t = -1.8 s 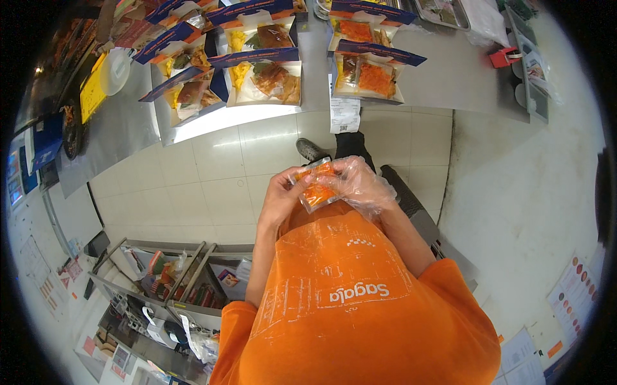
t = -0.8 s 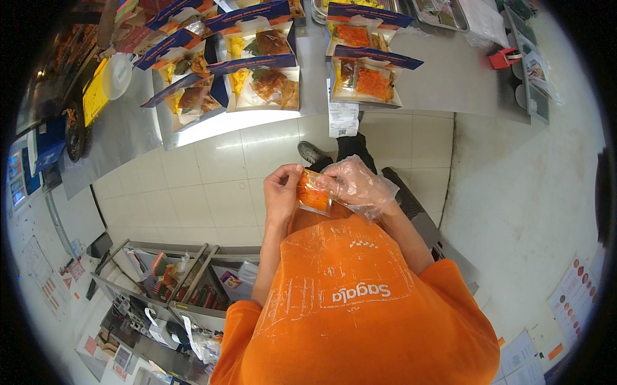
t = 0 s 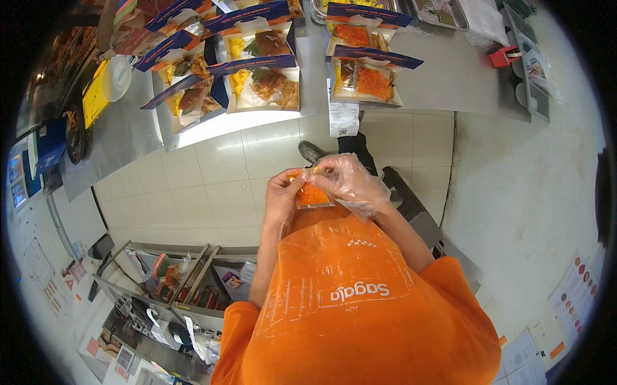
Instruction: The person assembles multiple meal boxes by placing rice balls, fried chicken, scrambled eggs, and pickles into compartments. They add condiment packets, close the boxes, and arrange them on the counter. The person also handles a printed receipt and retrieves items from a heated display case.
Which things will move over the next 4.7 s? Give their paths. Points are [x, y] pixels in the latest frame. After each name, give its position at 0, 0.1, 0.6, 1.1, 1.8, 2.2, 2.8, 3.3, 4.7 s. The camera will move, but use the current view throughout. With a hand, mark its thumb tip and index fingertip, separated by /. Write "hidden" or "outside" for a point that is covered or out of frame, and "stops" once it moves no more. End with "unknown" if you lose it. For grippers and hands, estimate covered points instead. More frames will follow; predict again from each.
clear packet of orange condiment: [311, 192] [312, 190] [302, 176] [312, 181] [312, 182] [312, 182] [302, 182] [258, 209] [267, 206]
left hand: [299, 171]/[305, 171] [302, 171]/[306, 170] [289, 159]/[295, 160] [306, 166]/[309, 162] [304, 167]/[309, 162] [305, 166]/[309, 162] [291, 167]/[293, 164] [250, 203]/[251, 202] [261, 201]/[261, 200]
right hand: [311, 178]/[319, 182] [311, 181]/[321, 184] [318, 187]/[331, 188] [316, 177]/[324, 179] [316, 177]/[327, 179] [316, 176]/[327, 178] [320, 165]/[330, 170] [377, 142]/[382, 141] [377, 149]/[384, 145]

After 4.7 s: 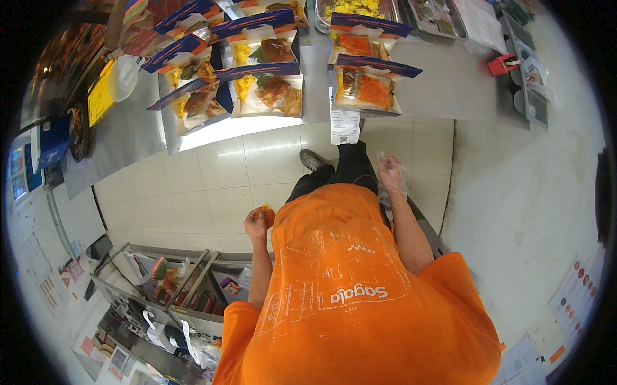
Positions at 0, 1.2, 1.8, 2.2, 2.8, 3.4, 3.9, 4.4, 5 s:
clear packet of orange condiment: [267, 215] [445, 89] hidden hidden hidden hidden hidden hidden hidden
long printed receipt: hidden hidden hidden hidden hidden [178, 346] [178, 346] [178, 346] [163, 329]
left hand: [262, 210]/[262, 208] [332, 127]/[333, 122] [357, 138]/[353, 137] [421, 134]/[415, 131] [323, 221]/[315, 211] [226, 252]/[218, 247] [204, 292]/[208, 289] [180, 322]/[184, 323] [166, 339]/[167, 351]
right hand: [377, 160]/[383, 156] [455, 87]/[451, 84] outside [358, 127]/[331, 65] [329, 162]/[332, 149] [231, 231]/[235, 222] [182, 300]/[201, 290] [130, 278]/[145, 268] [165, 334]/[159, 338]

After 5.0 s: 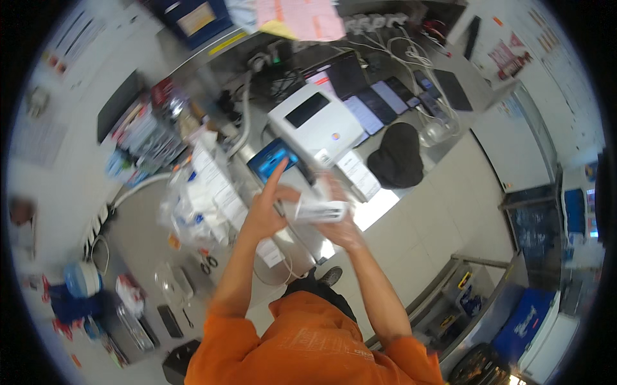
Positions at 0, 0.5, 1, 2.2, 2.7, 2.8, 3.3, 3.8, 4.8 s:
long printed receipt: [318, 211] [399, 240] [400, 219] [493, 347] outside hidden hidden hidden hidden
left hand: [297, 213]/[283, 161] [409, 217]/[413, 210] [423, 234]/[413, 219] [497, 344]/[515, 331] unknown
right hand: [306, 218]/[321, 179] [410, 243]/[405, 235] [371, 325]/[370, 317] [488, 358]/[484, 359] outside/[418, 384] outside outside outside outside

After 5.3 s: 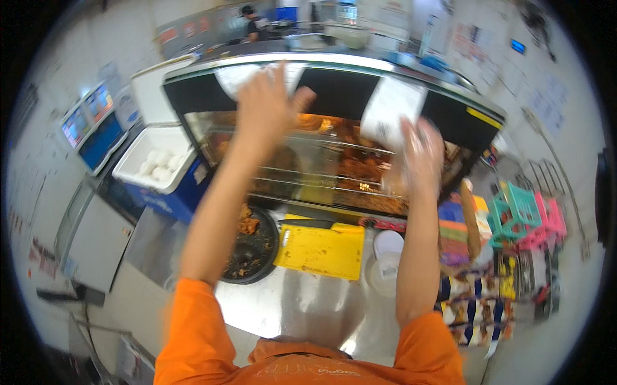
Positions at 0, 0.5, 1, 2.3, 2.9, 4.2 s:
printed receipt with QR code: [392, 113] [179, 280] [156, 252] [273, 320] [288, 321] [302, 318]
wrapped white rice ball: hidden hidden hidden [282, 306] [291, 306] [305, 303]
wrapped white rice ball: hidden hidden [169, 163] [296, 309] [319, 308] [327, 306]
left hand: [308, 91]/[281, 62] [183, 278]/[179, 269] [162, 259]/[156, 247] [284, 319]/[278, 294] [288, 323]/[279, 298] [199, 170]/[197, 159]
right hand: [404, 124]/[417, 125] [188, 253]/[196, 254] [166, 159]/[184, 152] [299, 310]/[301, 307] [311, 316]/[326, 300] [202, 198]/[204, 193]

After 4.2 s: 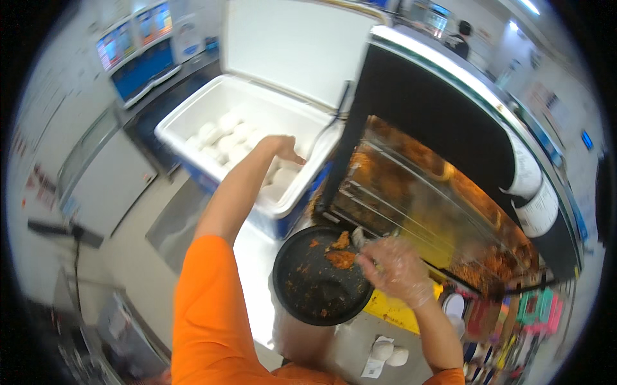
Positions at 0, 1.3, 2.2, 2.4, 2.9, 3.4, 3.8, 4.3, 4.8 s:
wrapped white rice ball: hidden [262, 238] [407, 365] [407, 365] [407, 365] [407, 365] [407, 365] hidden hidden
wrapped white rice ball: hidden [184, 225] [389, 378] [382, 367] [390, 368] stops
left hand: [293, 164]/[289, 144] [256, 237]/[261, 187] [371, 372]/[372, 367] [357, 372]/[363, 363] outside/[394, 382] [451, 383]/[445, 383] [490, 324]/[492, 319] [482, 314]/[489, 300] [478, 322]/[487, 303]
right hand: [362, 261]/[365, 254] [369, 376]/[375, 351] outside/[389, 370] [372, 379]/[381, 364] [402, 376]/[424, 362] [491, 326]/[491, 323] [487, 328]/[497, 313] [488, 321]/[490, 315] [486, 321]/[488, 319]

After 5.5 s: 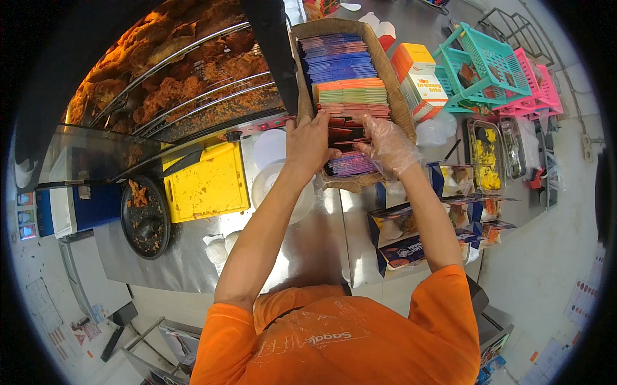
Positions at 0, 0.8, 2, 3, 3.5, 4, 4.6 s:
wrapped white rice ball: [216, 250] [216, 250] [216, 250] [216, 250] [216, 250] [214, 252] [191, 274]
red paper meal box: hidden hidden hidden [258, 250] [259, 300] [217, 309] [196, 263]
bunch of flat red meal boxes: [345, 135] [342, 135] [347, 128] [318, 244] stops
left hand: [337, 154]/[329, 114] [337, 156]/[326, 121] [342, 155]/[339, 110] [256, 246]/[256, 252] [246, 305]/[237, 310] [200, 312]/[197, 307] [177, 260]/[182, 262]
right hand: [360, 143]/[360, 128] [357, 144]/[358, 139] [367, 132]/[369, 130] [319, 266]/[338, 236] [264, 293]/[267, 282] [214, 255]/[215, 242] [195, 285]/[195, 263]

